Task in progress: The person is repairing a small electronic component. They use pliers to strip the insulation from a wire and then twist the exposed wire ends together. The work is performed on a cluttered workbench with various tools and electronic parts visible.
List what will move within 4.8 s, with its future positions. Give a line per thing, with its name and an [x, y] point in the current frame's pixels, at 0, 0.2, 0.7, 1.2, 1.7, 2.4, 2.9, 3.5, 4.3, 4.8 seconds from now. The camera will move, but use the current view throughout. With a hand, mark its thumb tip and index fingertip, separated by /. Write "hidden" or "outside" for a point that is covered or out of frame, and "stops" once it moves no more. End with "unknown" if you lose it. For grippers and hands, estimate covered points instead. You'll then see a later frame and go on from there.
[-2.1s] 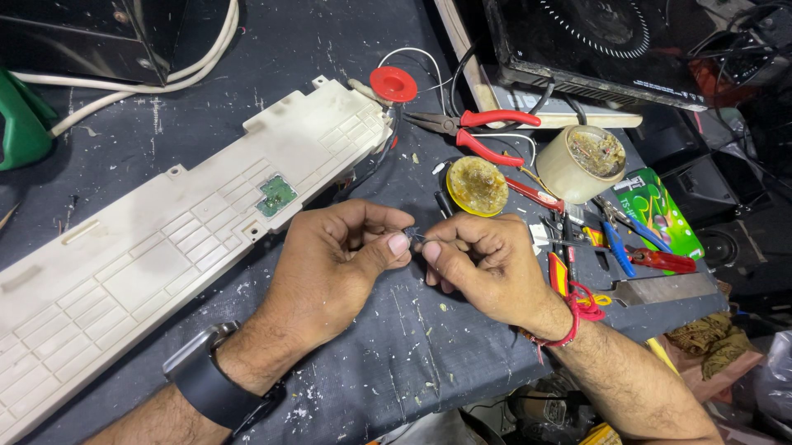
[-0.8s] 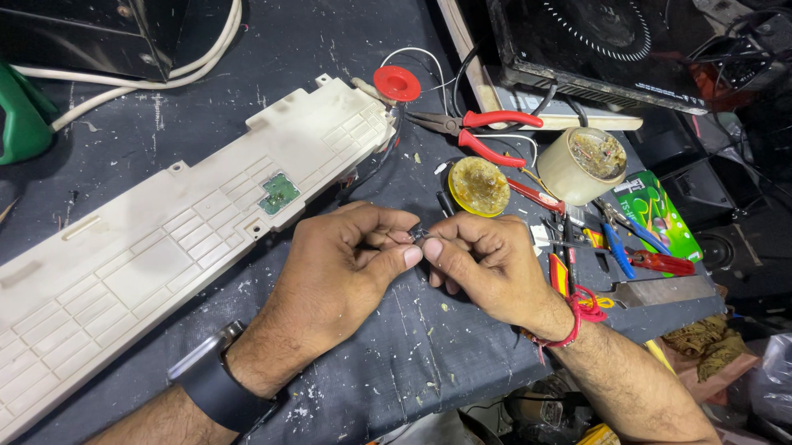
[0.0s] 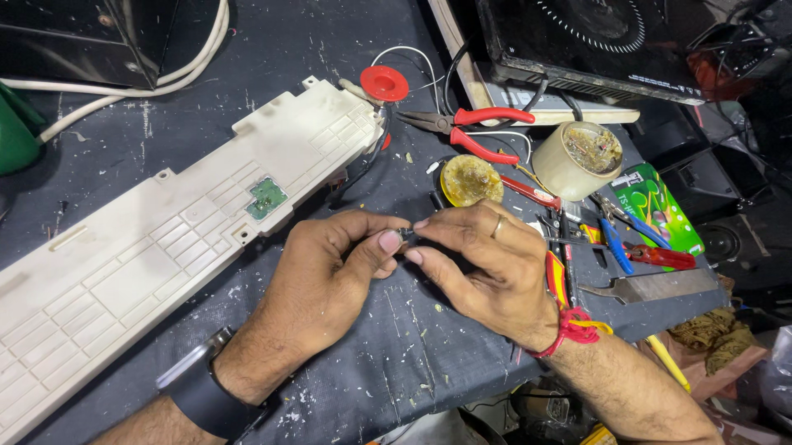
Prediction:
left hand: [394, 237]/[406, 232] [397, 240]/[409, 235] [397, 236]/[411, 251] [403, 245]/[406, 257] [401, 252]/[392, 241] [384, 263]/[385, 256] [397, 259]/[389, 253] [392, 257]/[392, 252] [398, 252]/[395, 250] [397, 256]/[396, 233]
right hand: [414, 255]/[424, 230] [414, 247]/[422, 228] [411, 249]/[418, 222] [422, 248]/[414, 233] [420, 245]/[418, 233] [412, 253]/[407, 246] [415, 244]/[405, 238] [414, 249]/[403, 246] [418, 241]/[403, 239] [420, 246]/[403, 245]

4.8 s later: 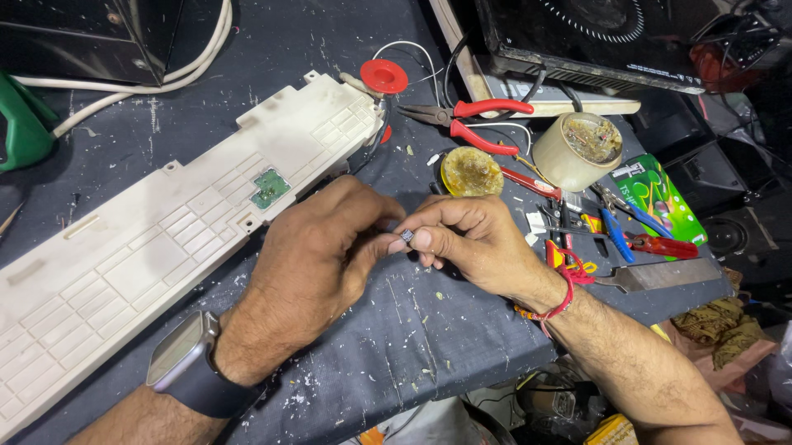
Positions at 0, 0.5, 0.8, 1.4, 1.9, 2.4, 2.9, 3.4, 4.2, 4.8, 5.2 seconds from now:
small black electronic component: [406, 236] [387, 239] [387, 250] [388, 251] [394, 254] [392, 252] [395, 249] [393, 241] [395, 244] [399, 253] [398, 256]
small thin metal blade: hidden [424, 231] [424, 246] [404, 254] [403, 255] [410, 247] [416, 239] [423, 231] [407, 248] [410, 255] [409, 256]
left hand: [395, 245]/[394, 223] [386, 248]/[379, 234] [389, 265]/[382, 243] [386, 268]/[378, 244] [365, 272]/[380, 250] [368, 267]/[374, 255] [391, 259]/[392, 250] [395, 255]/[391, 236] [397, 261]/[398, 234] [393, 259]/[409, 242] [393, 264]/[402, 248]
right hand: [419, 236]/[403, 236] [433, 230]/[436, 219] [432, 258]/[439, 249] [415, 257]/[410, 256] [411, 251]/[415, 267] [398, 247]/[404, 263] [407, 242]/[406, 257] [425, 235]/[415, 222] [418, 257]/[410, 253] [423, 262]/[415, 259] [424, 264]/[416, 261]

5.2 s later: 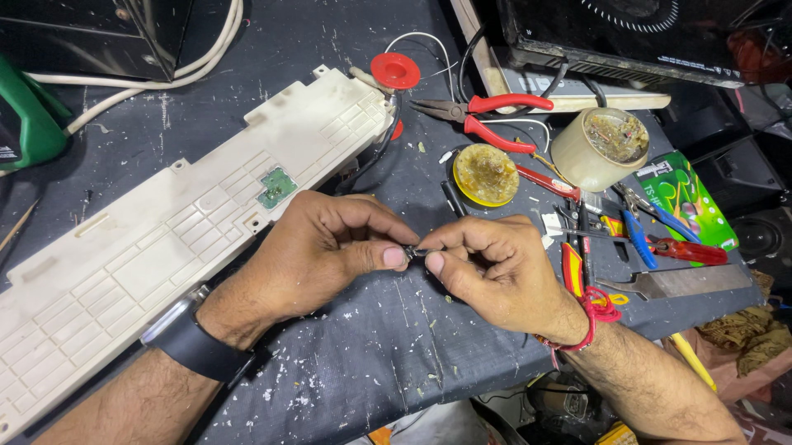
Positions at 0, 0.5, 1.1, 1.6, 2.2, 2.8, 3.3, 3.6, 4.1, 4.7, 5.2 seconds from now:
small black electronic component: [410, 252] [407, 253] [407, 261] [406, 265] [402, 251] [399, 235] [404, 244] [399, 242] [400, 240] [395, 226] [397, 227]
small thin metal blade: [421, 252] [417, 251] [416, 259] [415, 251] [414, 241] [421, 238] [412, 237] [406, 237] [423, 208] [411, 231] [411, 231]
left hand: [403, 260]/[414, 243] [400, 259]/[406, 245] [402, 265]/[410, 258] [402, 267]/[411, 258] [390, 249]/[404, 242] [388, 235]/[402, 230] [393, 243]/[404, 236] [392, 241]/[403, 238] [391, 239]/[403, 236] [387, 227]/[398, 222] [387, 231]/[397, 220]
right hand: [435, 260]/[428, 257] [426, 260]/[428, 262] [419, 264]/[423, 271] [416, 261]/[422, 269] [427, 248]/[421, 238] [431, 250]/[436, 238] [416, 251]/[424, 242] [418, 247]/[417, 237] [433, 223]/[428, 219] [430, 243]/[420, 233] [429, 242]/[412, 235]

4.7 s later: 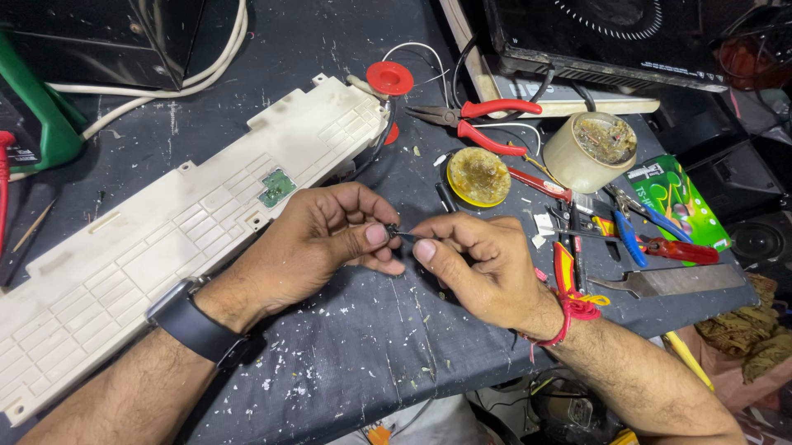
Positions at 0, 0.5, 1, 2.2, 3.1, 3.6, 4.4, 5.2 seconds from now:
small black electronic component: [392, 230] [394, 232] [396, 233] [396, 247] [392, 263] stops
small thin metal blade: [407, 235] [408, 235] [408, 239] [412, 241] [408, 261] [400, 262] [403, 257] [397, 263]
left hand: [384, 231]/[395, 226] [384, 235]/[394, 225] [386, 235]/[393, 227] [389, 252]/[395, 243] [383, 273]/[394, 257] [384, 273]/[394, 259] [384, 269]/[376, 269] [367, 272]/[378, 264]
right hand: [426, 246]/[416, 238] [425, 245]/[409, 239] [421, 248]/[416, 242] [432, 248]/[429, 237] [426, 257]/[418, 251] [418, 257]/[413, 251] [418, 251]/[411, 243] [423, 250]/[403, 255]

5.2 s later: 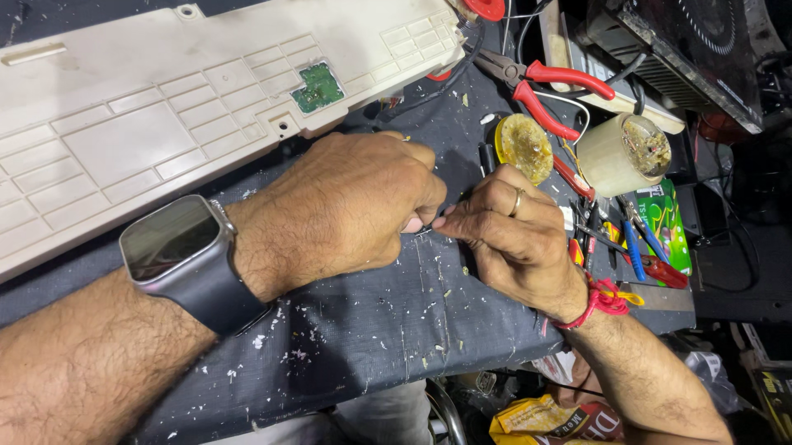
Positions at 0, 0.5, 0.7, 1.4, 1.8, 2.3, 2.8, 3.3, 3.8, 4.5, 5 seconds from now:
small thin metal blade: [429, 229] [423, 235] [426, 232] [427, 229] [421, 234] [413, 237] [418, 237] [423, 229] [424, 231] [426, 232] [420, 236]
left hand: [396, 230]/[413, 225] [400, 228]/[404, 225] [408, 227]/[409, 226] [401, 227]/[408, 226] [387, 227]/[406, 223] [382, 224]/[394, 221] [404, 225]/[404, 223] [404, 232]/[410, 227] [411, 236]/[411, 226] [415, 233]/[409, 226] [400, 220]/[398, 228]
right hand: [460, 222]/[444, 223] [446, 230]/[436, 229] [443, 228]/[440, 226] [460, 229]/[446, 227] [450, 227]/[435, 232] [439, 231]/[420, 230] [438, 233]/[428, 230] [445, 228]/[440, 223] [442, 230]/[438, 224] [450, 226]/[442, 227] [470, 226]/[436, 232]

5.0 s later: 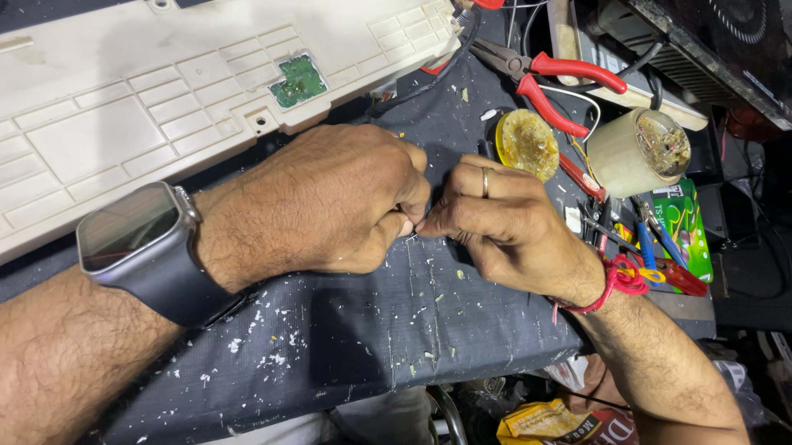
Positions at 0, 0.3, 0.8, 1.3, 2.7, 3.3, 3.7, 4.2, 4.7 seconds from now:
small thin metal blade: [415, 235] [396, 250] [431, 229] [425, 236] [417, 240] [414, 242] [408, 243] [410, 245] [415, 244]
left hand: [392, 218]/[391, 226] [391, 219]/[400, 227] [419, 240]/[418, 222] [407, 242]/[417, 228] [389, 230]/[400, 232] [385, 219]/[402, 232] [379, 221]/[398, 230] [380, 228]/[390, 232] [385, 230]/[403, 234]
right hand: [468, 224]/[430, 231] [457, 241]/[416, 246] [449, 226]/[442, 216] [440, 233]/[432, 224] [452, 224]/[431, 231] [446, 228]/[430, 235] [450, 232]/[425, 235] [445, 229]/[436, 233] [429, 239]/[429, 235]

